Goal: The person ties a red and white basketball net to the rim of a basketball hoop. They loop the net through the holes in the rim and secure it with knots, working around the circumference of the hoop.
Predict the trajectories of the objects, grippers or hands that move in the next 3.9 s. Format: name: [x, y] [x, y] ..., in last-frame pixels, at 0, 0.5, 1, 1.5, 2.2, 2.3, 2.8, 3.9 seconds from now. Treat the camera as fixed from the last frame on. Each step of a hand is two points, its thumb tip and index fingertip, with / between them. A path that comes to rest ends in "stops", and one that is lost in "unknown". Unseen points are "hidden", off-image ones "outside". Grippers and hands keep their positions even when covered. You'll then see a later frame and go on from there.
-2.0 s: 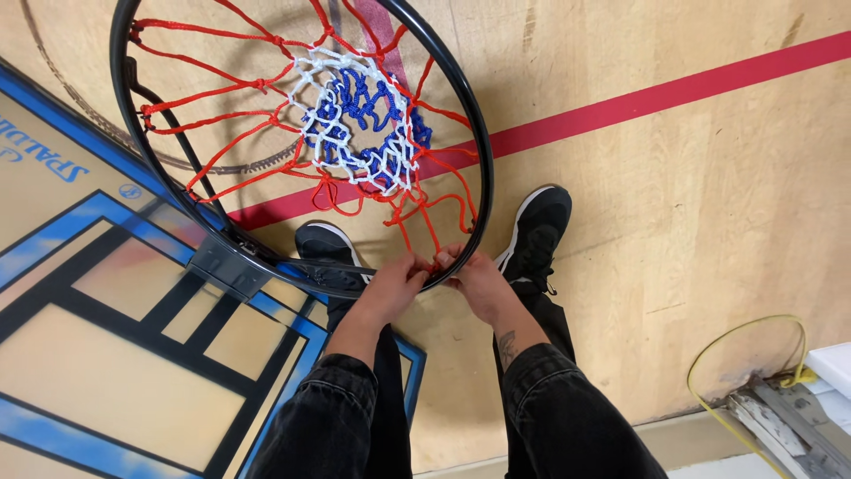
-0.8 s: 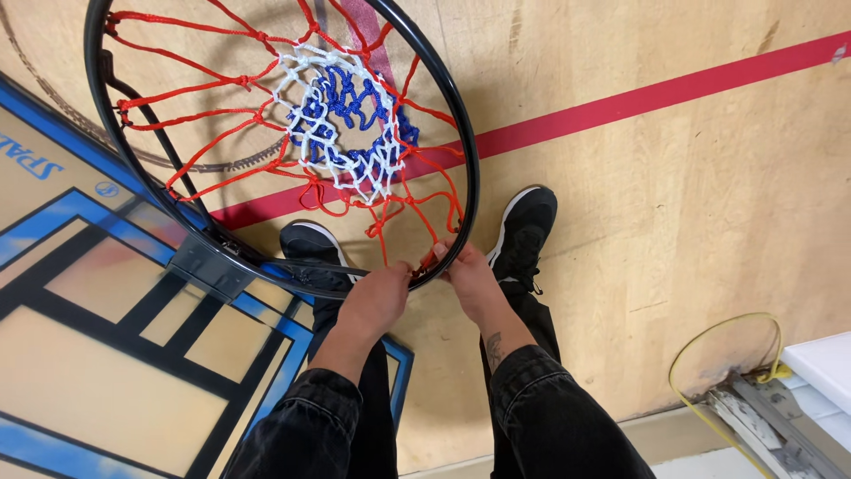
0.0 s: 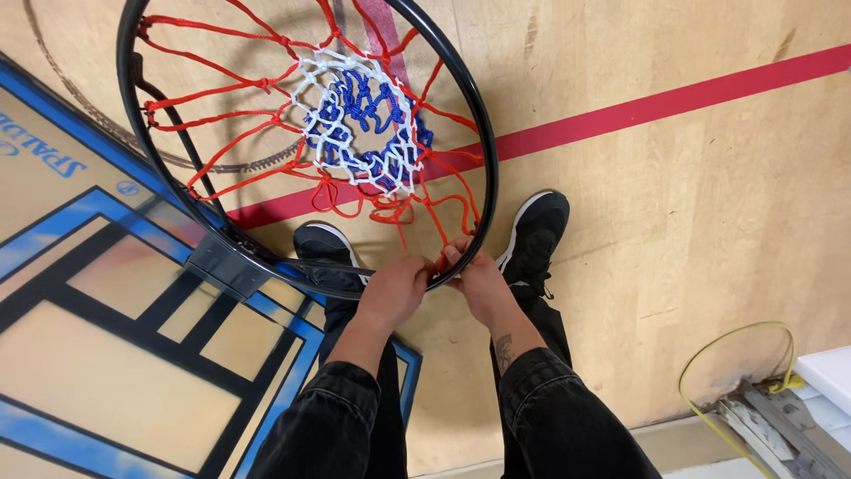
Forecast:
left hand: [424, 272]/[425, 272] [430, 271]/[430, 268] [426, 260]/[424, 262] [422, 275]/[428, 273] [399, 256]/[388, 259] [390, 243]/[382, 239] [369, 185]/[366, 172] [324, 197]/[324, 172]
right hand: [443, 247]/[443, 252] [442, 245]/[442, 250] [439, 253]/[439, 257] [446, 237]/[446, 242] [477, 248]/[440, 242] [472, 252]/[442, 241] [452, 250]/[434, 262] [432, 267]/[437, 251]

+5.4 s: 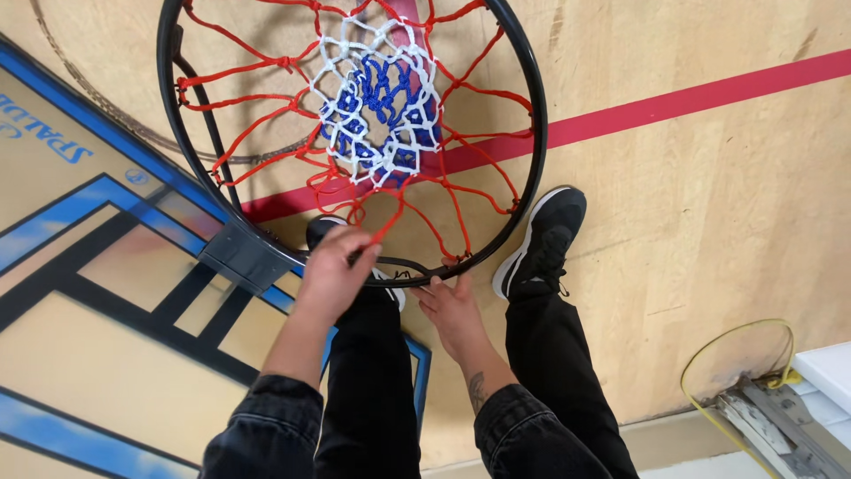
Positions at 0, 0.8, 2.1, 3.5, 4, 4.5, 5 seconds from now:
left hand: [378, 251]/[375, 243] [400, 278]/[401, 278] [402, 302]/[397, 288] [391, 300]/[397, 288] [395, 300]/[398, 289] [403, 283]/[402, 280] [404, 276]/[403, 272]
right hand: [436, 278]/[442, 266] [434, 284]/[446, 266] [408, 296]/[420, 270] [398, 298]/[399, 285] [395, 300]/[396, 292] [395, 287]/[396, 284] [400, 286]/[401, 281]

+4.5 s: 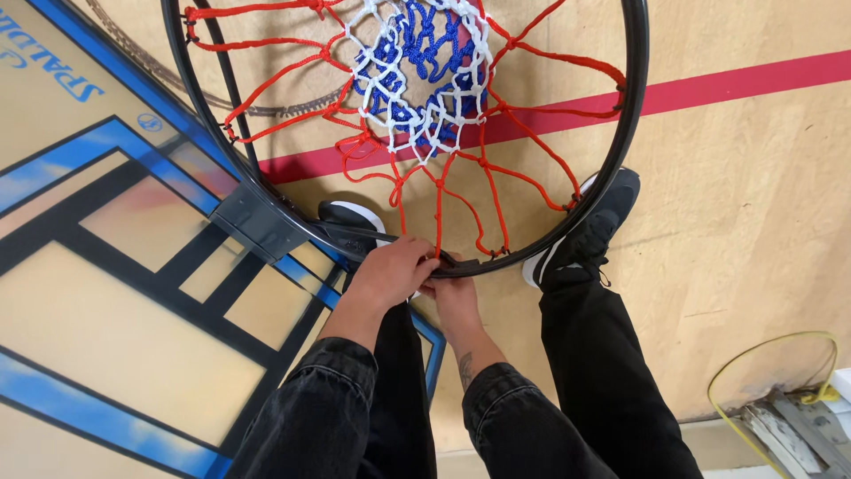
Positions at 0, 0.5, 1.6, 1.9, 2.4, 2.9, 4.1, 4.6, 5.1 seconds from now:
left hand: [431, 262]/[430, 258] [432, 254]/[430, 250] [429, 251]/[428, 248] [432, 250]/[432, 248] [425, 249]/[429, 247] [428, 243]/[437, 250] [431, 246]/[427, 241] [437, 251]/[430, 247] [417, 237]/[424, 239]

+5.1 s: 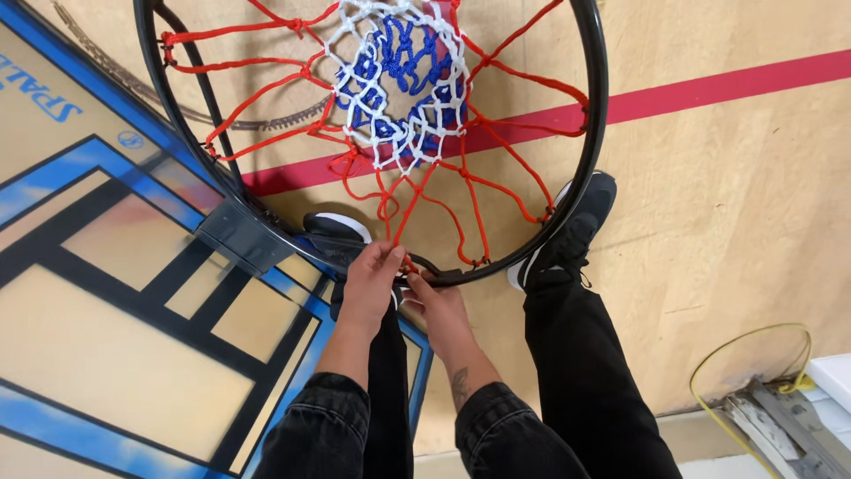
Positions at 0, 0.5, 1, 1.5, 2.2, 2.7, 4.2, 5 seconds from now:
red, white and blue basketball net: [400, 85] [396, 81] [394, 86] [391, 85] [380, 69] [362, 81] [385, 85] [379, 87]
left hand: [399, 248]/[406, 250] [398, 213]/[411, 227] [377, 195]/[379, 182] [400, 201]/[378, 175] [268, 128]/[261, 118] [292, 273]/[286, 247] [354, 260]/[356, 257] [361, 252]/[360, 256]
right hand: [411, 274]/[419, 277] [434, 271]/[432, 265] [431, 277]/[429, 267] [429, 279]/[427, 271] [349, 228]/[362, 179] [335, 216]/[328, 197] [360, 263]/[359, 255] [353, 257]/[341, 247]

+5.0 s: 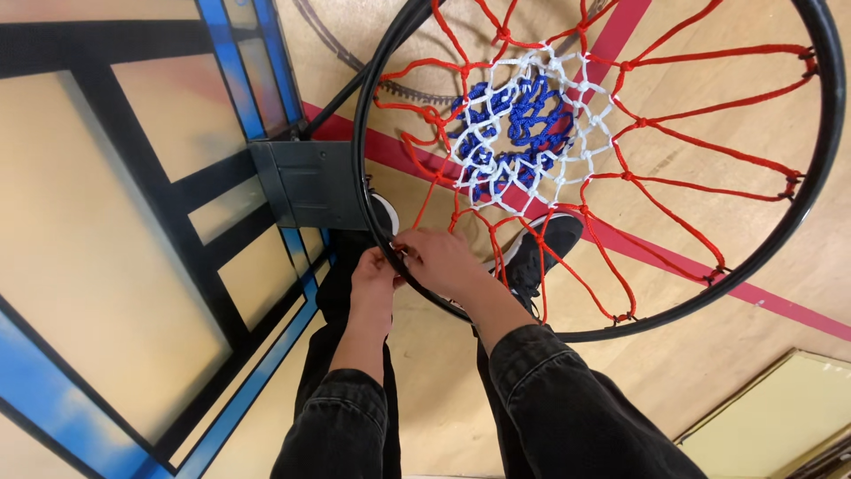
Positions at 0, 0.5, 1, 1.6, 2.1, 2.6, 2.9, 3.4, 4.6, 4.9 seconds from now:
left hand: [395, 251]/[392, 254] [402, 251]/[403, 249] [399, 267]/[401, 246] [402, 261]/[403, 243] [400, 258]/[404, 242] [400, 265]/[404, 245] [399, 264]/[403, 242] [407, 259]/[410, 241] [412, 251]/[401, 249] [376, 231]/[364, 235]
right hand: [409, 258]/[395, 240] [414, 251]/[415, 249] [418, 260]/[423, 262] [409, 268]/[421, 270] [414, 265]/[428, 264] [419, 268]/[428, 265] [411, 275]/[417, 268] [442, 252]/[452, 255] [504, 185]/[501, 166] [492, 175]/[492, 161]

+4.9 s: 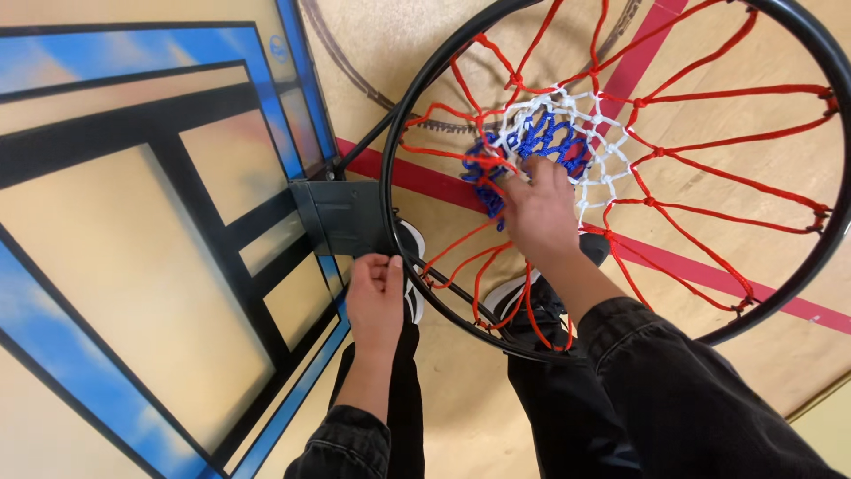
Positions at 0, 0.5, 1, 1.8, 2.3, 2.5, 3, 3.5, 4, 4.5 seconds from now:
left hand: [399, 260]/[389, 262] [394, 272]/[391, 262] [404, 262]/[395, 240] [394, 263]/[394, 216] [382, 221]/[378, 218] [379, 220]/[383, 220] [371, 209]/[376, 214] [367, 199]/[374, 214] [386, 194]/[389, 207] [429, 189]/[439, 173]
right hand: [509, 202]/[508, 189] [416, 224]/[407, 232] [404, 226]/[407, 214] [388, 222]/[385, 197] [384, 212]/[376, 206] [377, 215]/[377, 213] [382, 220]/[378, 215] [377, 221]/[375, 221] [403, 217]/[408, 228] [472, 234]/[477, 216]

